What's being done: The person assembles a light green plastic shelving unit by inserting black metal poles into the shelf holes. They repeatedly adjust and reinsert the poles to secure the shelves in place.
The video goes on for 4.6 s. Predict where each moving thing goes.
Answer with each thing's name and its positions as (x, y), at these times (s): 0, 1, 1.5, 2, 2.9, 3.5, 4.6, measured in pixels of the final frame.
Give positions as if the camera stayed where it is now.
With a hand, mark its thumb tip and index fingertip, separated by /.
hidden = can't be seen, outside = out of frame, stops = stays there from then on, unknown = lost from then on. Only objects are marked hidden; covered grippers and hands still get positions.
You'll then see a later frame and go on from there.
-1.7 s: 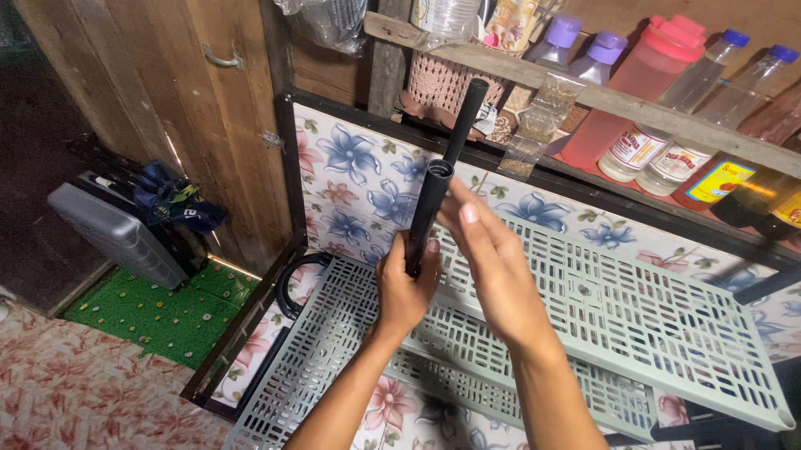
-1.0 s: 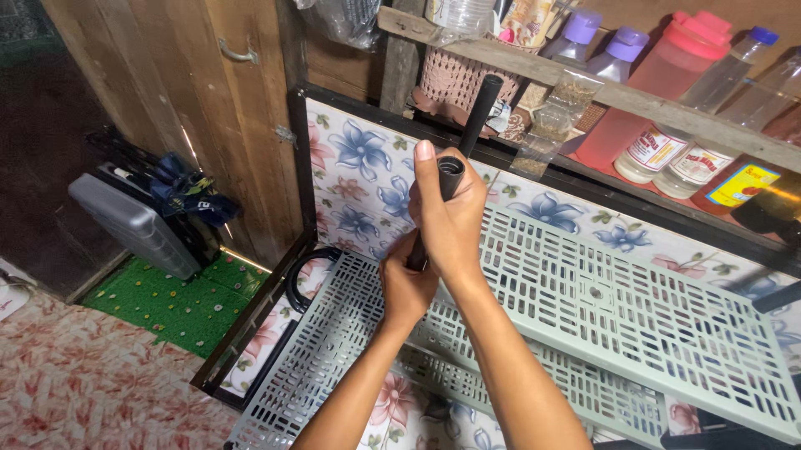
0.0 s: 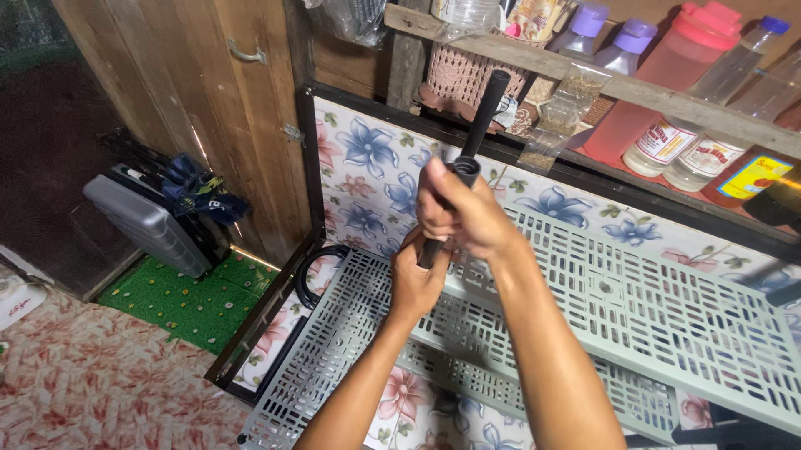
right hand: (433, 157)/(435, 208) (436, 155)/(432, 160) (435, 136)/(411, 180) (440, 149)/(433, 142) (444, 175)/(442, 155) (445, 172)/(448, 162) (431, 181)/(451, 154)

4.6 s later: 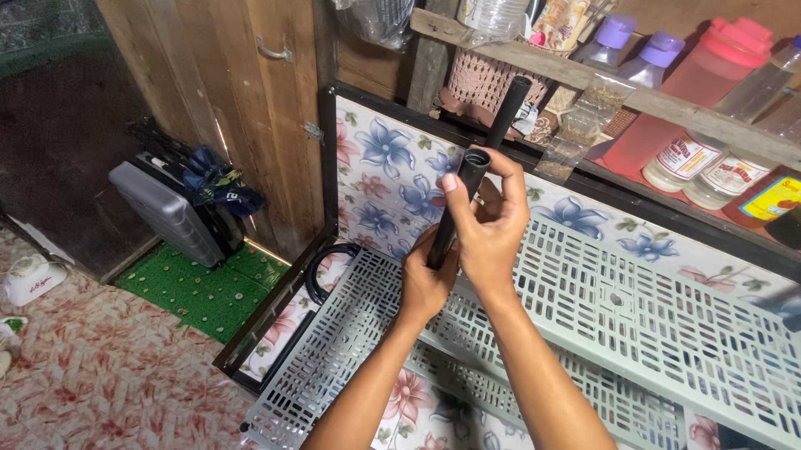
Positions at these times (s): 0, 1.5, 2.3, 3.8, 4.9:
right hand: (450, 180)/(472, 155) (441, 189)/(467, 160) (445, 190)/(470, 158) (458, 188)/(462, 164) (443, 192)/(470, 175)

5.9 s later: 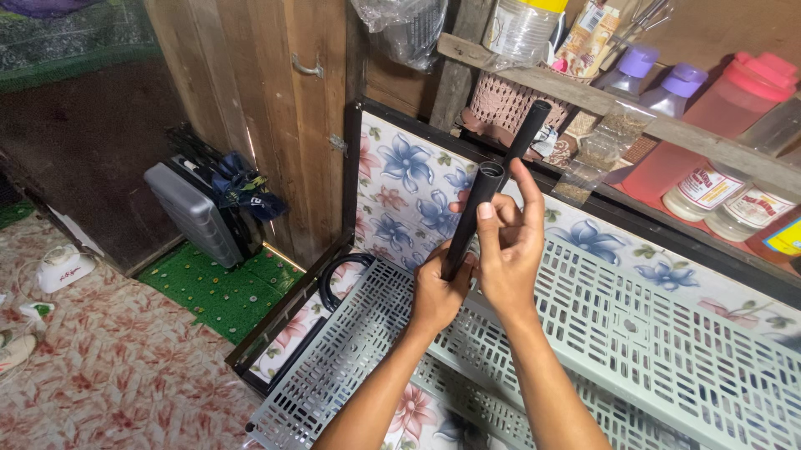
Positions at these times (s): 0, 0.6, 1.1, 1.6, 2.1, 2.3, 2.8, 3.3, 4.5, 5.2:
right hand: (482, 208)/(513, 166) (480, 204)/(522, 156) (468, 206)/(500, 180) (461, 208)/(478, 191) (477, 206)/(498, 185) (457, 213)/(490, 189) (476, 207)/(483, 183) (476, 202)/(505, 166) (461, 204)/(492, 168) (472, 208)/(496, 189)

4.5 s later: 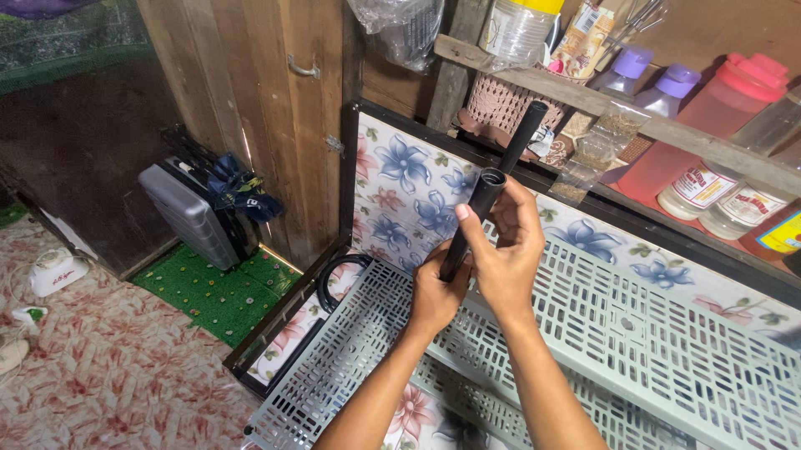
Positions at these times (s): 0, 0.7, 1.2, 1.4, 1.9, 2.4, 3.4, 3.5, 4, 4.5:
right hand: (460, 207)/(490, 171) (471, 210)/(495, 192) (457, 214)/(491, 194) (464, 212)/(511, 168) (458, 220)/(498, 180) (475, 215)/(514, 171) (467, 217)/(499, 176) (474, 216)/(514, 171) (464, 211)/(493, 186) (461, 217)/(495, 184)

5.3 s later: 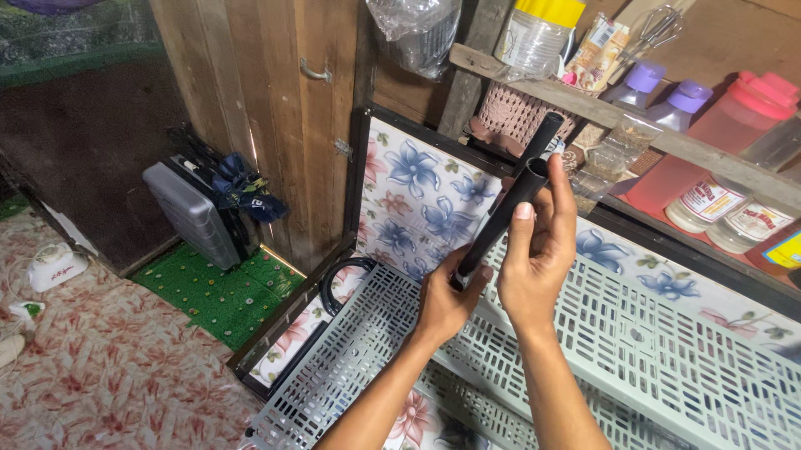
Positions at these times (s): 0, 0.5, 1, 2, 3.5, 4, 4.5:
black metal pole: (499, 221) (345, 287) (308, 351) (302, 354) (314, 345) stops
black metal pole: (534, 149) (534, 149) (534, 149) (534, 149) (534, 149) (530, 164) (532, 167)
left hand: (485, 270)/(476, 249) (331, 343)/(327, 329) (289, 385)/(276, 377) (296, 387)/(265, 371) (511, 260)/(482, 222) (505, 222)/(491, 177) (503, 230)/(493, 212)
right hand: (521, 205)/(558, 158) (360, 262)/(357, 239) (338, 326)/(335, 307) (327, 342)/(327, 318) (496, 329)/(520, 284) (493, 331)/(513, 287) (522, 189)/(517, 181)

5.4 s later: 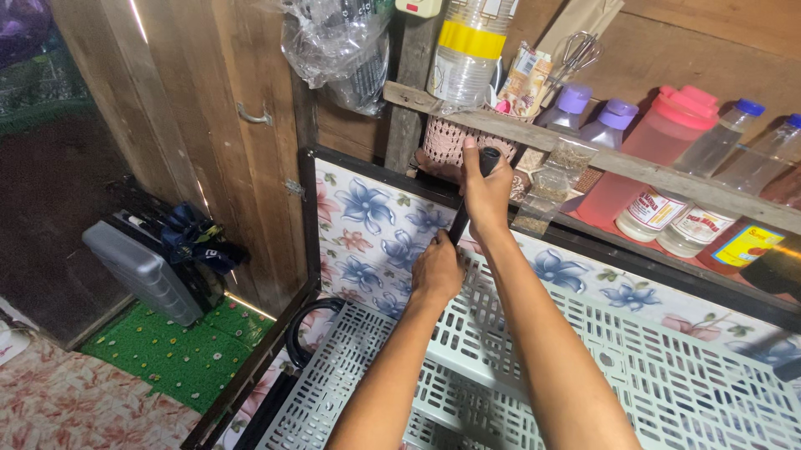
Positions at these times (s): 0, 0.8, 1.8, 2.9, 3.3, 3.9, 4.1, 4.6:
right hand: (469, 141)/(468, 164) (464, 189)/(479, 190) (462, 206)/(465, 189) (459, 212)/(472, 193) (452, 214)/(471, 192) (456, 213)/(464, 197) (450, 213)/(465, 201) (458, 212)/(465, 197)

